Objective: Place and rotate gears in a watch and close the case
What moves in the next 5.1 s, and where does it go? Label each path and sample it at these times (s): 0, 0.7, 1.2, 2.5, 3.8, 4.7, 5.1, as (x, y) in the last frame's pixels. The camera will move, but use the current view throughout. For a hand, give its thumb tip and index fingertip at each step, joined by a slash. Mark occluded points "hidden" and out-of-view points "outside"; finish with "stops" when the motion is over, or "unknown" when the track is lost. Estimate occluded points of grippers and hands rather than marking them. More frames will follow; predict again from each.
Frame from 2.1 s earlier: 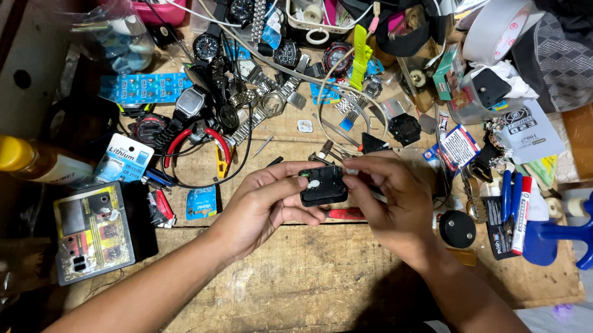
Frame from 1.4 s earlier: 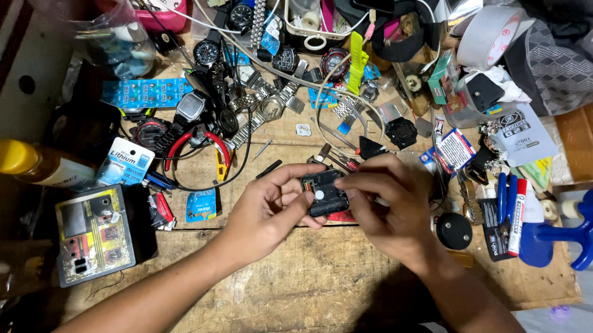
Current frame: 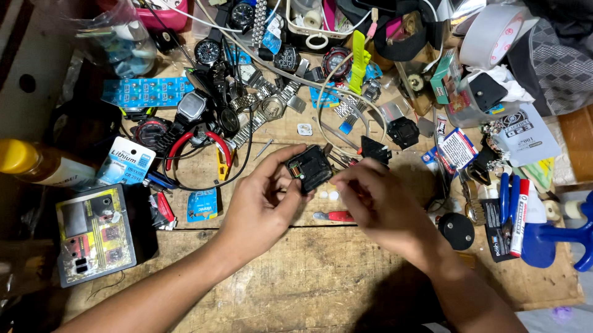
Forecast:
black square clock movement case: (309, 168) (316, 179) (316, 179) (302, 163) (314, 175) stops
white plastic gear: hidden (327, 177) (319, 178) (301, 162) (315, 176) stops
small white plastic gear: (322, 194) hidden hidden hidden hidden (312, 183) (310, 182)
left hand: (298, 190)/(306, 149) (307, 192)/(317, 159) (308, 192)/(317, 160) (289, 179)/(298, 143) (303, 188)/(313, 157) stops
right hand: (341, 186)/(336, 190) (333, 182)/(325, 170) (327, 186)/(325, 173) (330, 201)/(333, 200) (332, 184)/(329, 177) (323, 184)/(320, 180) (324, 190)/(322, 183)

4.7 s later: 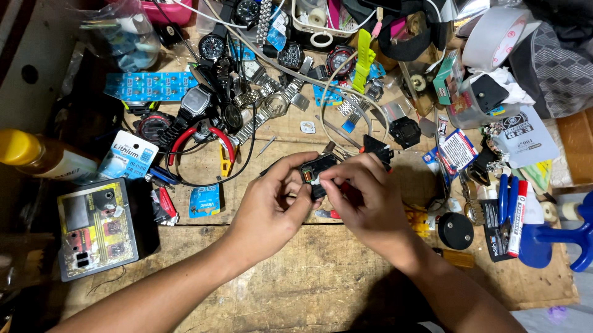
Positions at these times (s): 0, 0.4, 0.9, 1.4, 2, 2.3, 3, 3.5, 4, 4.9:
white plastic gear: hidden hidden hidden (340, 198) hidden hidden (333, 180) stops
left hand: (309, 189)/(319, 157) (309, 187)/(316, 157) (308, 188)/(316, 155) (301, 180)/(309, 153) (298, 180)/(309, 153) (303, 187)/(316, 156) (309, 192)/(322, 161) (309, 195)/(322, 163) (308, 197)/(324, 163) (311, 191)/(321, 162)
right hand: (327, 181)/(325, 177) (329, 187)/(326, 180) (323, 186)/(322, 177) (344, 189)/(343, 185) (340, 202)/(344, 197) (346, 186)/(348, 178) (338, 181)/(338, 175) (335, 179)/(334, 175) (335, 179)/(338, 179) (335, 178)/(339, 181)

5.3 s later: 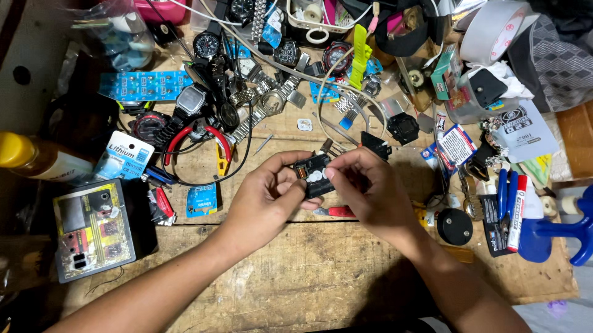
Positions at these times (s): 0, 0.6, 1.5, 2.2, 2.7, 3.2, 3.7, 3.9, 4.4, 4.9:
right hand: (329, 173)/(331, 174) (330, 175)/(330, 173) (329, 174)/(324, 169) (331, 178)/(326, 169) (335, 183)/(330, 162) (331, 189)/(327, 155) stops

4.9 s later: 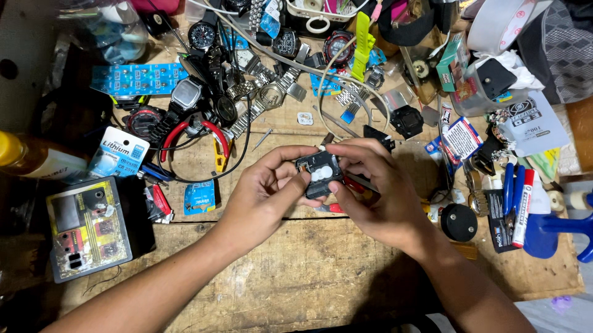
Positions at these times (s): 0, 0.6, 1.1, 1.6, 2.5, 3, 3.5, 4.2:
left hand: (309, 178)/(320, 154) (312, 182)/(321, 156) (317, 188)/(323, 157) (318, 186)/(323, 155) (311, 181)/(323, 158) (310, 182)/(324, 157) (311, 182)/(324, 157) (313, 187)/(325, 158)
right hand: (334, 183)/(329, 152) (335, 184)/(330, 151) (335, 187)/(330, 153) (336, 191)/(331, 152) (339, 187)/(331, 153) (339, 186)/(333, 152) (338, 187)/(332, 152) (346, 182)/(331, 152)

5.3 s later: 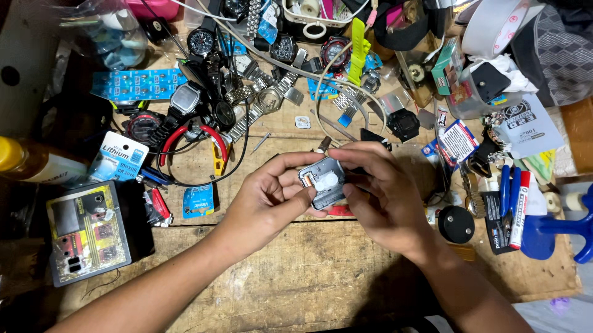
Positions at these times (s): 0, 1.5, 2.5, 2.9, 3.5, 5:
black square clock movement case: (323, 182) (337, 163) stops
white plastic gear: (325, 182) (336, 163) stops
small white plastic gear: (320, 186) (329, 163) stops
white plastic gear: (332, 179) (345, 163) stops
right hand: (347, 187)/(332, 157) (339, 195)/(358, 143) stops

